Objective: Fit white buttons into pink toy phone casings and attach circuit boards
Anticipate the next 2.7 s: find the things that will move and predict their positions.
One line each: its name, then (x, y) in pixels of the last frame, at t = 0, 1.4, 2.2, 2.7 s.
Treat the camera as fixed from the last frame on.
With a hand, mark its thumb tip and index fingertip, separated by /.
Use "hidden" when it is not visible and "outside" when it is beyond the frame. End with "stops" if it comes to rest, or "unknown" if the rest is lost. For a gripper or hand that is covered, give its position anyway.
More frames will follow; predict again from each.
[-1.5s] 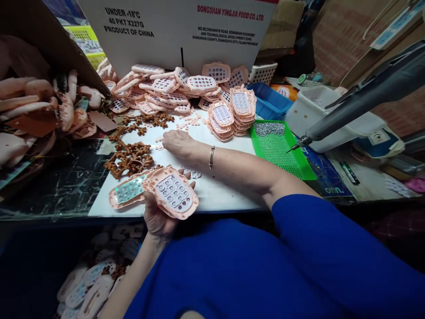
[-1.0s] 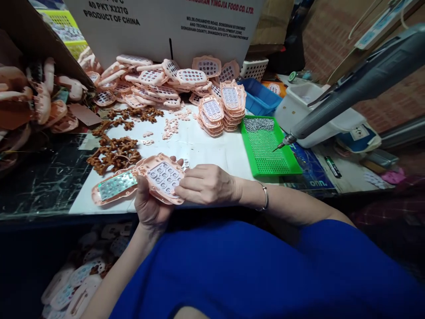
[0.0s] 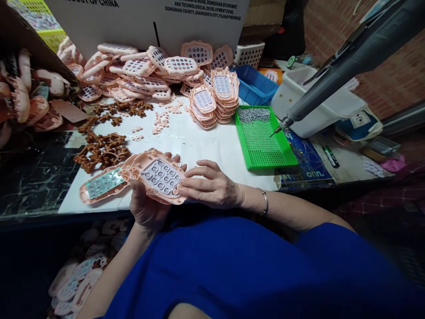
pink toy phone casing: (158, 176) (179, 116) (224, 79) (224, 79)
pink toy phone casing: hidden (163, 163) (117, 190) (155, 183)
white keypad button sheet: hidden hidden (166, 163) (173, 151)
left hand: (134, 180)/(154, 151) (134, 151)/(164, 139) (74, 182)/(103, 165) (119, 166)/(153, 155)
right hand: (189, 194)/(179, 191) (189, 139)/(182, 130) (167, 169)/(171, 165) (176, 145)/(176, 145)

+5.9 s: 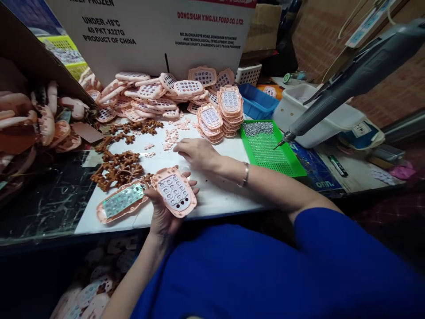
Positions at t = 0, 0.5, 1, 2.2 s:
pink toy phone casing: (174, 191) (172, 192) (176, 189) (194, 135)
white keypad button sheet: (174, 191) (172, 190) (175, 188) (195, 136)
left hand: (140, 182)/(169, 164) (138, 185)/(167, 164) (153, 186)/(172, 162) (160, 173)/(182, 163)
right hand: (179, 153)/(172, 155) (169, 144)/(168, 145) (192, 174)/(183, 168) (213, 154)/(205, 151)

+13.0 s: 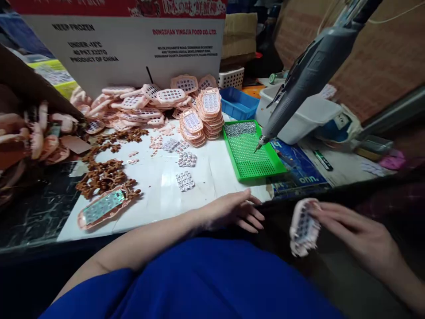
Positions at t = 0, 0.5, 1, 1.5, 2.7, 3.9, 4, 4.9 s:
pink toy phone casing: hidden (163, 212) (138, 201) (170, 190) (150, 191) (143, 184) (144, 185) (206, 96)
white keypad button sheet: (185, 181) (180, 180) (188, 167) (167, 187) (149, 189) (141, 185) (142, 185) (204, 96)
left hand: (252, 188)/(262, 207) (133, 195)/(162, 190) (107, 195)/(138, 178) (145, 180)/(162, 165) (126, 179)/(147, 166) (116, 177)/(140, 168) (117, 177)/(140, 168) (131, 168)/(153, 164)

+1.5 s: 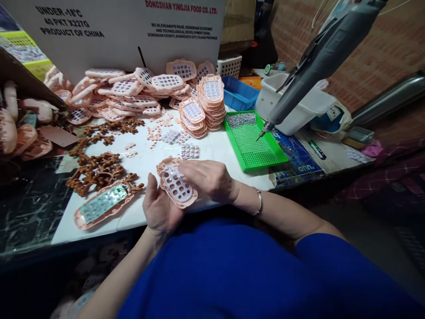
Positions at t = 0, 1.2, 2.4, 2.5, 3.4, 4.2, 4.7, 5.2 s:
pink toy phone casing: (177, 183) (156, 185) (151, 178) (151, 178) (209, 84) stops
pink toy phone casing: hidden hidden hidden hidden hidden hidden (117, 83) (111, 66)
white keypad button sheet: (178, 180) (155, 183) (151, 178) (151, 178) (208, 83) hidden hidden hidden
white keypad button sheet: (171, 136) (171, 136) (171, 136) (171, 136) (171, 136) (171, 152) (171, 163) (189, 174)
left hand: (150, 173)/(167, 157) (129, 173)/(150, 159) (122, 170)/(147, 160) (121, 170)/(146, 160) (134, 162)/(158, 156) (103, 196)/(111, 187) (128, 93)/(109, 81) (122, 84)/(115, 77)
right hand: (185, 180)/(177, 172) (152, 143)/(153, 146) (166, 205)/(163, 194) (167, 206)/(163, 196) (213, 90)/(208, 97) (161, 122)/(162, 126) (168, 156)/(169, 160) (183, 163)/(176, 164)

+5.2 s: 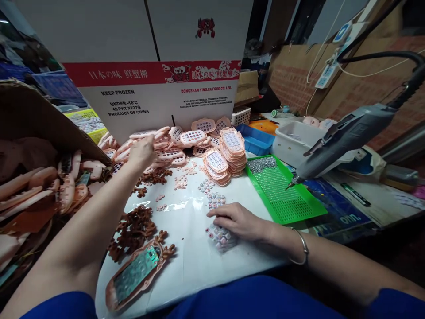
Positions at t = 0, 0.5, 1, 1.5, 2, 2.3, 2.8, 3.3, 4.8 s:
pink toy phone casing: (154, 136) (153, 193) outside outside outside (224, 318) (187, 263) (179, 260) (232, 139)
white keypad button sheet: (220, 236) (208, 210) (218, 255) outside outside outside (187, 269) (180, 272) (233, 139)
left hand: (159, 147)/(156, 144) (146, 180)/(141, 180) (208, 294)/(210, 295) (215, 290)/(224, 291) (214, 273)/(231, 282) outside/(217, 257) (172, 247)/(193, 230) (156, 253)/(177, 231) (172, 221)/(197, 212)
right hand: (213, 222)/(206, 222) (211, 200)/(215, 200) (223, 241)/(224, 239) outside outside outside/(234, 307) (181, 187)/(180, 189) (188, 232)/(182, 233) (239, 141)/(232, 146)

